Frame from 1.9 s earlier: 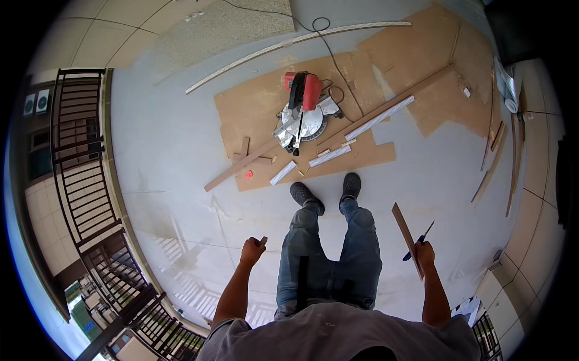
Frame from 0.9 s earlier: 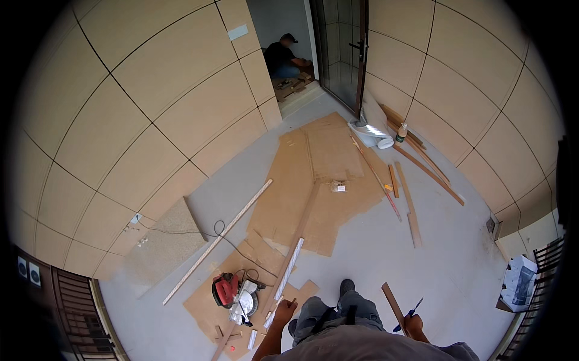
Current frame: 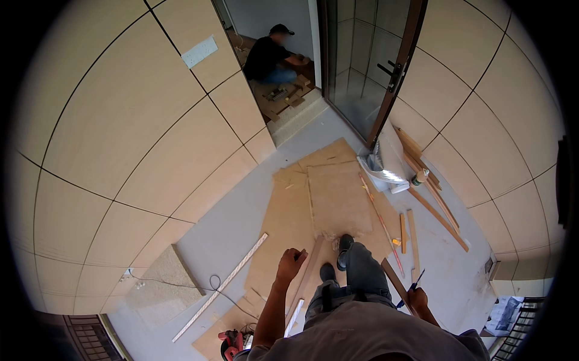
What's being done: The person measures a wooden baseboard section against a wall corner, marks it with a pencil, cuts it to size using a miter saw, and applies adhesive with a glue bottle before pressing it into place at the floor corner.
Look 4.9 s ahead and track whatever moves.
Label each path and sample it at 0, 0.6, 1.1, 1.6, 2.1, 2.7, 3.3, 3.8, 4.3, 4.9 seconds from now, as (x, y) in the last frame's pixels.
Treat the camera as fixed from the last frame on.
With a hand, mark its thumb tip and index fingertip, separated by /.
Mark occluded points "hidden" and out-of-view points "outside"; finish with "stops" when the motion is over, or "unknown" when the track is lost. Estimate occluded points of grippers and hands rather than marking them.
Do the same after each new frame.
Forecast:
brown wooden baseboard section: (398, 285) (371, 171) (345, 115) (317, 82) (278, 56) (231, 46) (210, 38) (209, 34) (211, 33) (208, 27)
blue utility knife: (413, 289) (385, 169) (360, 114) (330, 77) (288, 50) (242, 42) (221, 37) (221, 32) (220, 30) (215, 24)
small brown baseboard offcut: (301, 254) hidden hidden (271, 66) hidden hidden hidden hidden hidden hidden
left hand: (306, 254)/(299, 256) (301, 175)/(295, 183) (288, 107)/(284, 113) (273, 65)/(270, 71) (254, 60)/(251, 64) (224, 66)/(225, 69) (197, 54)/(196, 56) (191, 45)/(191, 47) (191, 43)/(192, 45) (190, 34)/(190, 36)
right hand: (410, 290)/(413, 294) (383, 168)/(389, 173) (357, 110)/(364, 116) (327, 75)/(333, 79) (287, 48)/(292, 50) (241, 40)/(246, 41) (220, 35)/(224, 37) (219, 30)/(223, 32) (217, 29)/(221, 30) (213, 23)/(216, 24)

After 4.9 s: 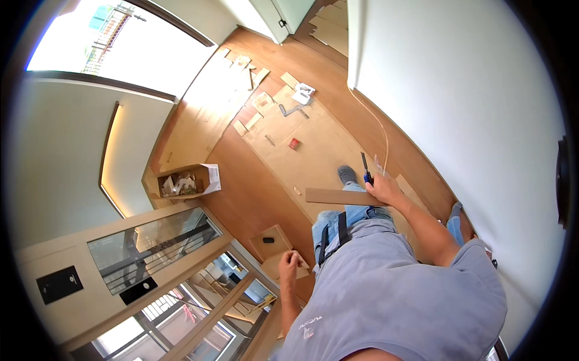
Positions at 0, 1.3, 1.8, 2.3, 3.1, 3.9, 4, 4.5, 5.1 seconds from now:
brown wooden baseboard section: (346, 198) (215, 84) (214, 60) (226, 64) (232, 59) (229, 48) (228, 46) (228, 43) (229, 40)
blue utility knife: (367, 174) (225, 62) (220, 45) (226, 55) stops
small brown baseboard offcut: hidden (166, 109) (166, 70) (200, 61) hidden (211, 62) stops
left hand: (295, 253)/(297, 254) (166, 103)/(167, 103) (167, 66)/(167, 66) (199, 60)/(199, 59) (218, 68)/(219, 65) (223, 55)/(223, 57) (224, 53)/(224, 55) stops
right hand: (366, 184)/(376, 182) (227, 70)/(236, 67) (223, 51)/(227, 48) (231, 57)/(233, 56) (232, 55)/(237, 53) (233, 41)/(235, 38) (234, 40)/(235, 36) stops

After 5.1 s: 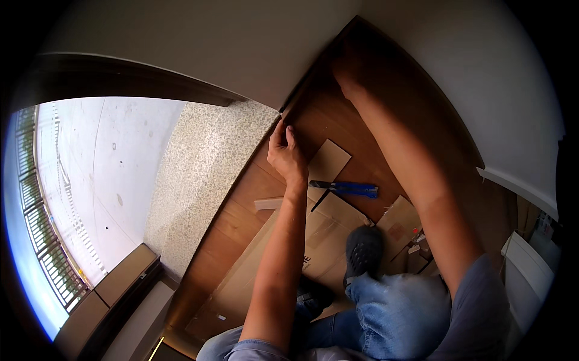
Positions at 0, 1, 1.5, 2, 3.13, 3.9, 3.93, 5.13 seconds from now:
red pencil: hidden (332, 123) (333, 124) (334, 127) (335, 125) (333, 125) (333, 125) (329, 160)
left hand: (288, 127)/(282, 122) (304, 127)/(287, 115) (302, 145)/(299, 137) (290, 116)/(283, 115) (293, 116)/(284, 121) stops
right hand: (326, 56)/(335, 40) (306, 88)/(308, 86) (306, 85)/(308, 83) (304, 88)/(304, 86) (307, 90)/(304, 87) (305, 91)/(301, 91) (304, 91)/(301, 91) (324, 155)/(318, 149)

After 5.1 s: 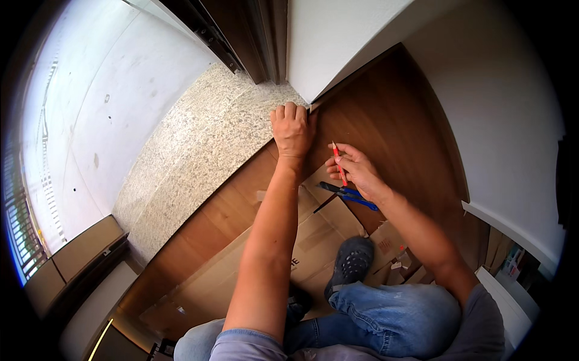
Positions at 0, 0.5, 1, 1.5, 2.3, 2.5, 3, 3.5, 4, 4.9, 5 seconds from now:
brown wooden baseboard section: (353, 78) (352, 81) (355, 89) (355, 92) (357, 93) (358, 93) (358, 92) (357, 91) (356, 91) (352, 79) (352, 78)
red pencil: (340, 164) (331, 162) (303, 135) (304, 115) (303, 116) (304, 116) (303, 115) (306, 115) (306, 115) (318, 190) (319, 210)
left hand: (313, 113)/(304, 116) (314, 114)/(304, 114) (282, 130)/(280, 121) (293, 126)/(297, 117) (286, 129)/(298, 114) (286, 130)/(298, 116) (288, 129)/(298, 114) (293, 134)/(302, 117) (293, 133)/(302, 115) (302, 206)/(310, 193) (305, 224)/(310, 215)
right hand: (337, 158)/(331, 152) (327, 155)/(326, 154) (304, 128)/(303, 129) (314, 117)/(310, 121) (318, 119)/(326, 115) (319, 119)/(326, 114) (318, 119)/(326, 114) (317, 118)/(325, 114) (317, 118)/(326, 114) (336, 91)/(333, 99) (332, 90)/(329, 99)

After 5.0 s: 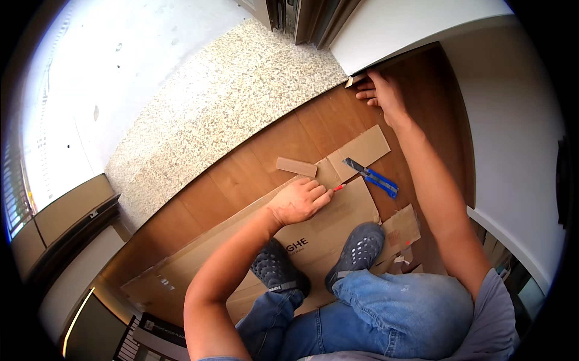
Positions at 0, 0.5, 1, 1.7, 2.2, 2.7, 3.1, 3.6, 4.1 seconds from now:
brown wooden baseboard section: (391, 62) (403, 93) (427, 196) (380, 227) (191, 252) hidden hidden outside outside
red pencil: (336, 190) (320, 246) (320, 246) (320, 246) (320, 246) (320, 246) (320, 246) hidden hidden
left hand: (322, 201)/(329, 192) (319, 190)/(323, 184) (380, 204)/(419, 188) (336, 240)/(320, 206) (165, 253)/(158, 240) outside/(85, 345) unknown
right hand: (370, 69)/(363, 78) (399, 106)/(385, 116) (428, 223)/(420, 233) (384, 181)/(384, 181) (417, 219)/(413, 220) outside outside outside outside

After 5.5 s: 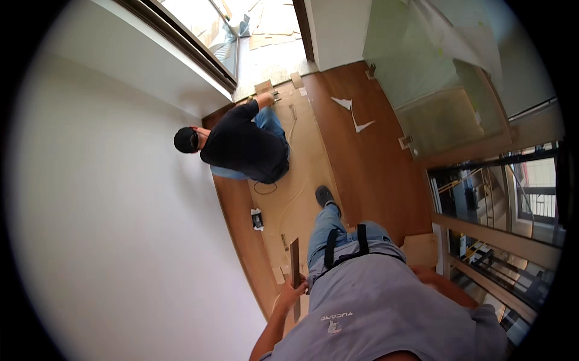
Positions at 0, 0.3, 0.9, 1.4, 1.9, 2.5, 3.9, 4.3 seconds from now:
brown wooden baseboard section: (296, 278) (278, 205) (266, 87) (236, 46) outside outside outside outside
left hand: (307, 283)/(305, 279) (289, 207)/(286, 205) (273, 88)/(271, 95) (240, 42)/(238, 47) outside outside outside outside
right hand: (403, 284)/(401, 276) (405, 218)/(402, 214) (359, 70)/(357, 72) (306, 35)/(307, 38) outside outside outside outside

